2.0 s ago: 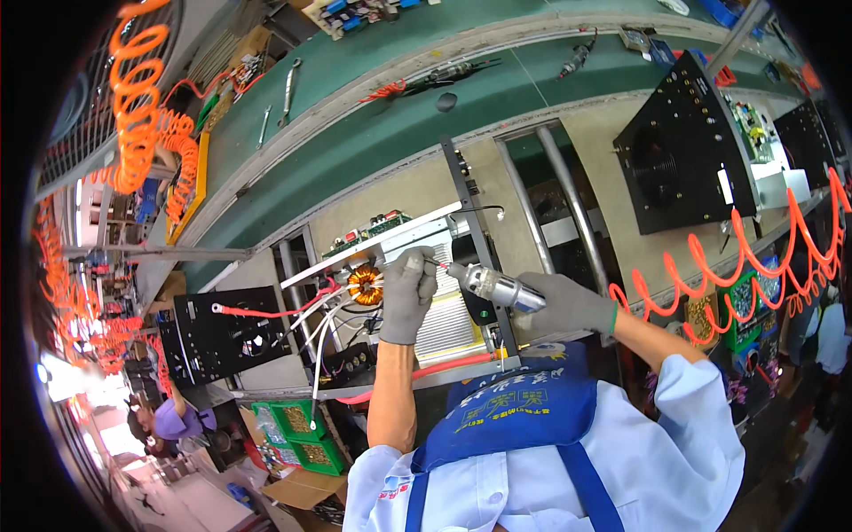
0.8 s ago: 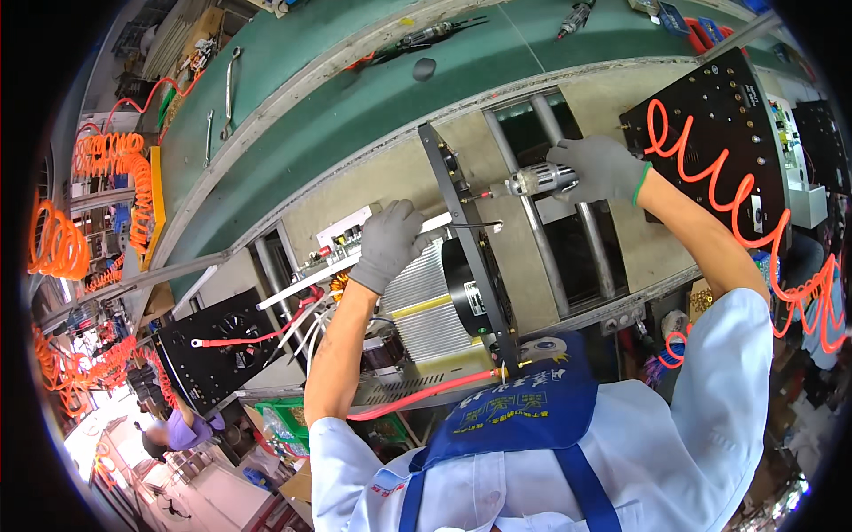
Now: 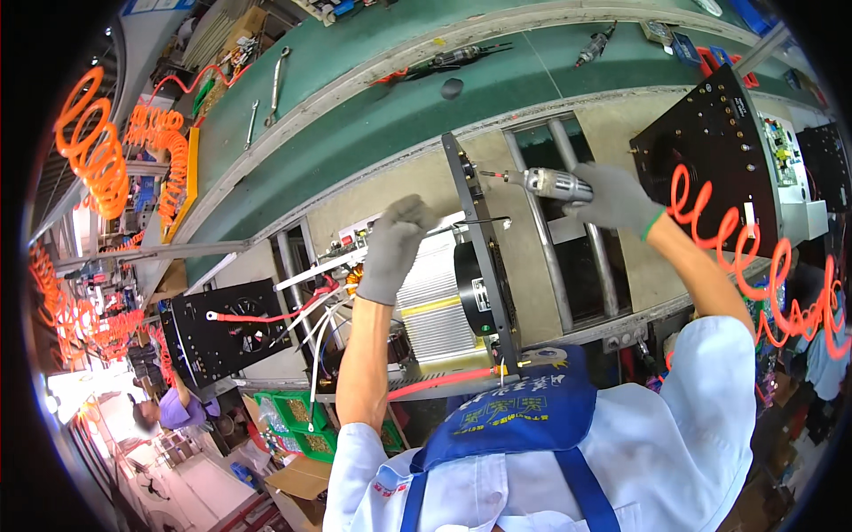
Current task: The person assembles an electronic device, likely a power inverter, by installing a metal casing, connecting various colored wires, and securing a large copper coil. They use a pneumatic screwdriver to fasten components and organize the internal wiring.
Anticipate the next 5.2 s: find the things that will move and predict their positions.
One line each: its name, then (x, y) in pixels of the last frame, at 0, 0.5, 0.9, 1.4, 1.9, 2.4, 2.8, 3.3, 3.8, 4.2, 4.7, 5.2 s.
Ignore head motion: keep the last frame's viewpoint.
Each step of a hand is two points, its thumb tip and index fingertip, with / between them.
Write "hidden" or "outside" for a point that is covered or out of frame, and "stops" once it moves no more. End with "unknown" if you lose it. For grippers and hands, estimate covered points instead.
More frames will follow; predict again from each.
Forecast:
silver pneumatic screwdriver: (552, 185) (540, 249) (546, 245) (554, 202) (541, 217) (541, 216) (539, 215) (536, 212) (535, 211) (535, 212) (586, 253) hidden
open inverter chassis with heatsink and copper coil: (415, 295) (415, 295) (415, 295) (415, 295) (421, 302) (426, 297) (433, 272) (434, 288) (429, 299) (428, 306) (413, 299) (413, 299)
short black wire with white connector: (485, 221) (485, 221) (485, 221) (485, 221) (485, 221) (485, 221) (485, 221) (485, 221) (485, 221) (485, 221) (485, 221) (460, 227)
orange coiled air hose: (739, 253) (744, 348) (743, 339) (719, 250) (679, 186) (657, 168) (643, 162) (639, 163) (651, 167) (652, 167) (742, 273) (749, 311)
left hand: (414, 223)/(419, 199) (445, 223)/(455, 210) (460, 211)/(469, 200) (437, 178)/(434, 170) (451, 214)/(449, 215) (453, 214)/(452, 216) (442, 204)/(433, 213) (445, 207)/(438, 219) (449, 202)/(442, 218) (450, 204)/(442, 220) (450, 190)/(442, 188) (501, 228)/(505, 220)
right hand: (573, 209)/(579, 184) (556, 278)/(568, 251) (562, 276)/(571, 248) (567, 224)/(575, 209) (559, 231)/(559, 215) (556, 227)/(557, 214) (556, 223)/(556, 208) (552, 217)/(552, 206) (551, 215)/(551, 205) (551, 217)/(550, 205) (602, 270)/(606, 262) (613, 352)/(622, 350)

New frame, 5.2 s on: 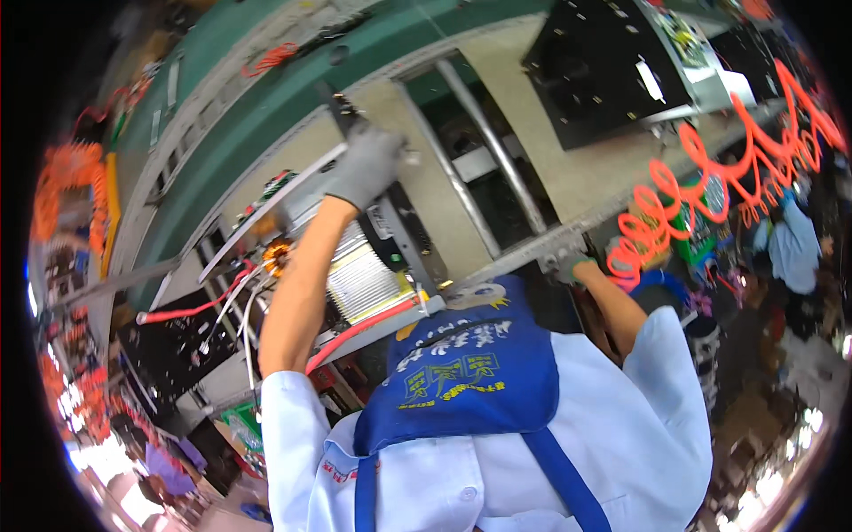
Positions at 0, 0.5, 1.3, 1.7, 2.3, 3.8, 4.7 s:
long black cable: hidden hidden hidden hidden (481, 238) (386, 260) (398, 235)
short black wire with white connector: (359, 159) (345, 175) (345, 161) (336, 159) (344, 171) (332, 180) hidden
orange coiled air hose: (692, 193) (768, 194) stops
left hand: (397, 151)/(401, 143) (341, 184)/(348, 181) (345, 157)/(335, 158) (344, 157)/(331, 160) (350, 188)/(349, 188) (356, 199)/(366, 207) (351, 170)/(365, 171)
right hand: (556, 276)/(566, 274) (498, 253)/(507, 251) (459, 266)/(453, 267) (440, 318)/(448, 299) (483, 225)/(474, 211) (372, 270)/(371, 263) (349, 151)/(351, 159)

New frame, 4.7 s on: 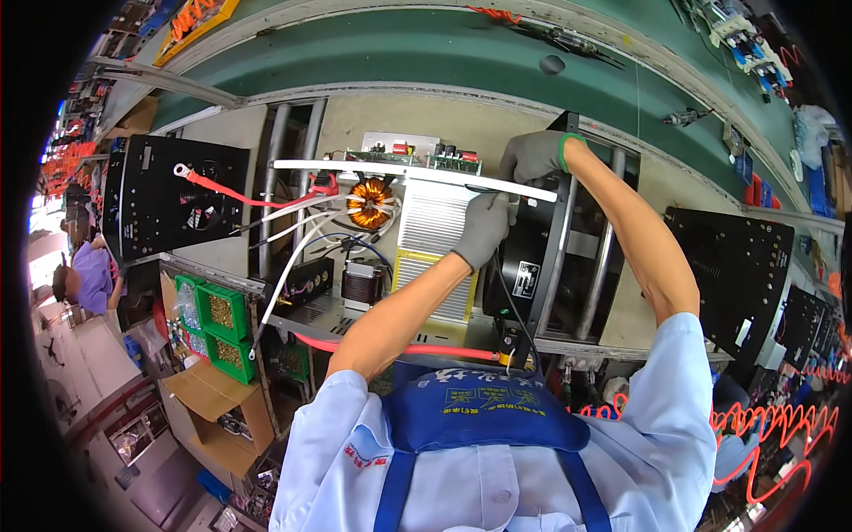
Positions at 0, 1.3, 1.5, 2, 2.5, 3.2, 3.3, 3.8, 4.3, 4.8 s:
open inverter chassis with heatsink and copper coil: (413, 246) (413, 246) (413, 246) (407, 242) (455, 223) (416, 242) stops
red cable with ring terminal: (249, 201) (249, 201) (249, 201) (249, 201) (255, 178) (250, 214) (254, 216) (283, 249) (292, 241) (309, 232)
long black cable: (506, 286) (518, 208) hidden hidden hidden hidden hidden hidden hidden hidden
left hand: (506, 196)/(516, 205) (511, 203)/(501, 191) (424, 236)/(405, 213) (284, 240)/(263, 189) (335, 237)/(336, 216) (321, 203)/(324, 180) (324, 203)/(328, 185) (327, 185)/(328, 173) (326, 179)/(329, 170) (329, 170)/(332, 165)
right hand: (523, 183)/(513, 186) (537, 142)/(533, 142) (546, 120)/(538, 107) (462, 227)/(459, 202) (225, 199)/(249, 175) (215, 179)/(230, 210) (217, 187)/(236, 215) (274, 304)/(286, 294) (292, 299)/(300, 305) (306, 287)/(314, 290)

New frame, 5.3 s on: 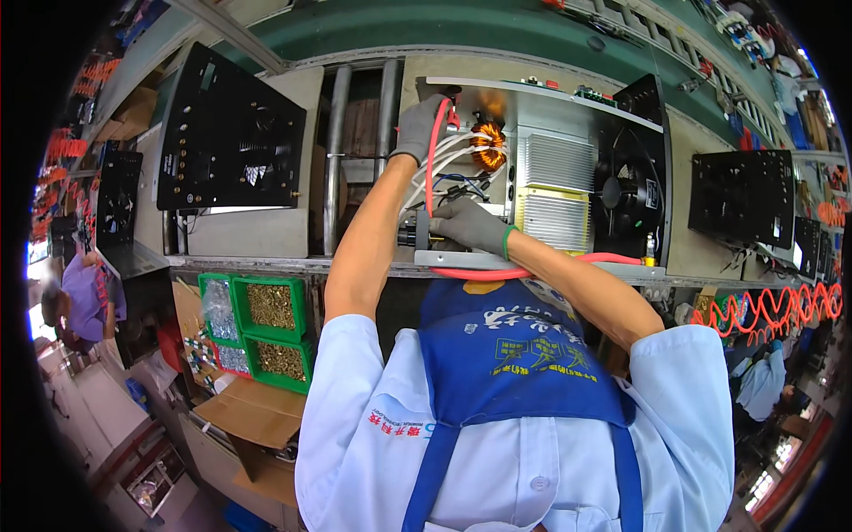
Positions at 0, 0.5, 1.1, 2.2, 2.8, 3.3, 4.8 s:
left hand: (447, 110)/(446, 102) (424, 109)/(434, 105) (401, 86)/(404, 82) (411, 87)/(412, 102) (397, 87)/(399, 107) (370, 200)/(356, 187) (377, 208)/(353, 201)
right hand: (426, 226)/(427, 228) (509, 274)/(506, 260) (600, 312)/(598, 307) (608, 336)/(604, 337) (682, 333)/(679, 334) (680, 316)/(678, 313) (693, 309)/(688, 309)

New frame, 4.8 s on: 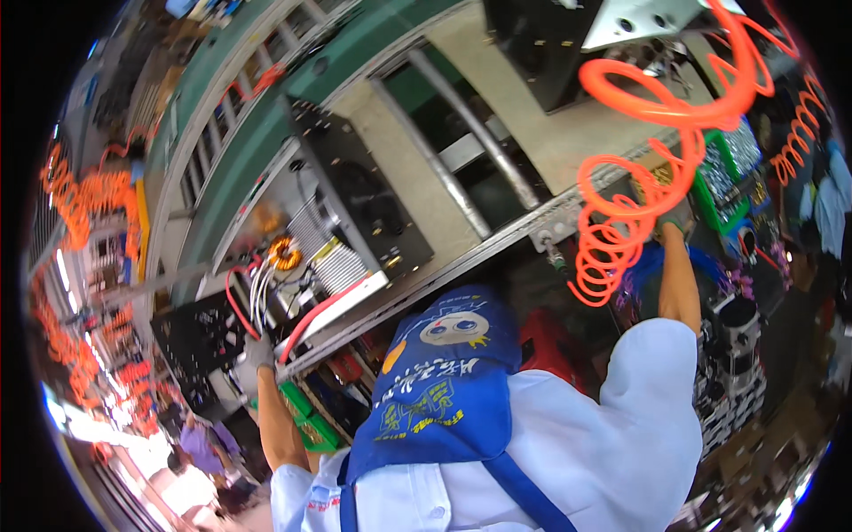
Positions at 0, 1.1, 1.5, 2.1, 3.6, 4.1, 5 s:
red cable with ring terminal: (237, 309) (256, 298) stops
left hand: (268, 325)/(259, 327) (267, 301)/(279, 300) stops
right hand: (673, 196)/(670, 200) (281, 328)/(285, 322) (288, 326)/(292, 321) (286, 333)/(292, 328) (288, 330)/(293, 327) (284, 332)/(295, 331) (282, 334)/(292, 323)

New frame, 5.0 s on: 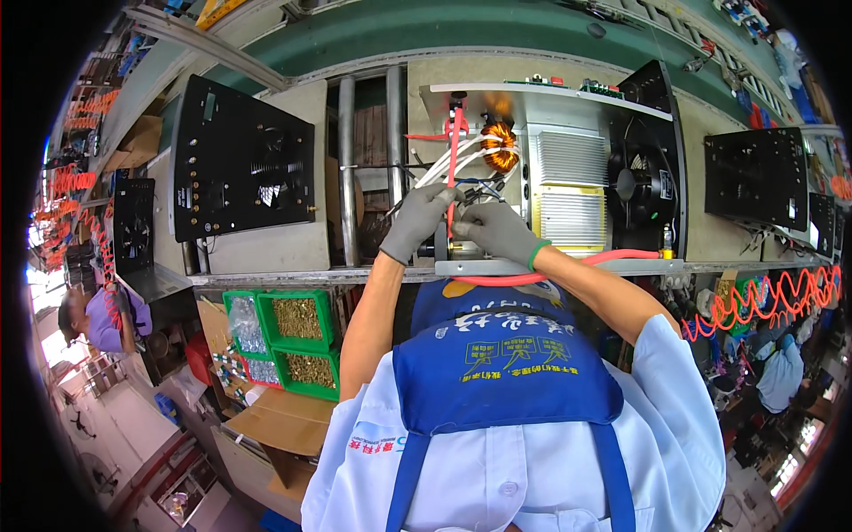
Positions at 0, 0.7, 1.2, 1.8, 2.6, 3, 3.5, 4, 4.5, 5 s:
long silver wrench: hidden outside outside (610, 23) (483, 268) (485, 185) (475, 181) (480, 217) (478, 200) (474, 200)
left hand: (453, 192)/(460, 200) (448, 199)/(455, 210) (454, 204)/(450, 220) (451, 191)/(457, 205) (450, 185)/(458, 200) (450, 185)/(456, 200) (448, 191)/(450, 209) (452, 194)/(449, 208) (453, 193)/(457, 208) (452, 190)/(448, 206)
right hand: (456, 247)/(463, 237) (449, 255)/(458, 257) outside (697, 29)/(667, 13) (470, 268)/(475, 276) (468, 168)/(469, 186) (470, 137)/(462, 156) (462, 160)/(473, 164) (478, 143)/(477, 161) (464, 134)/(460, 149)

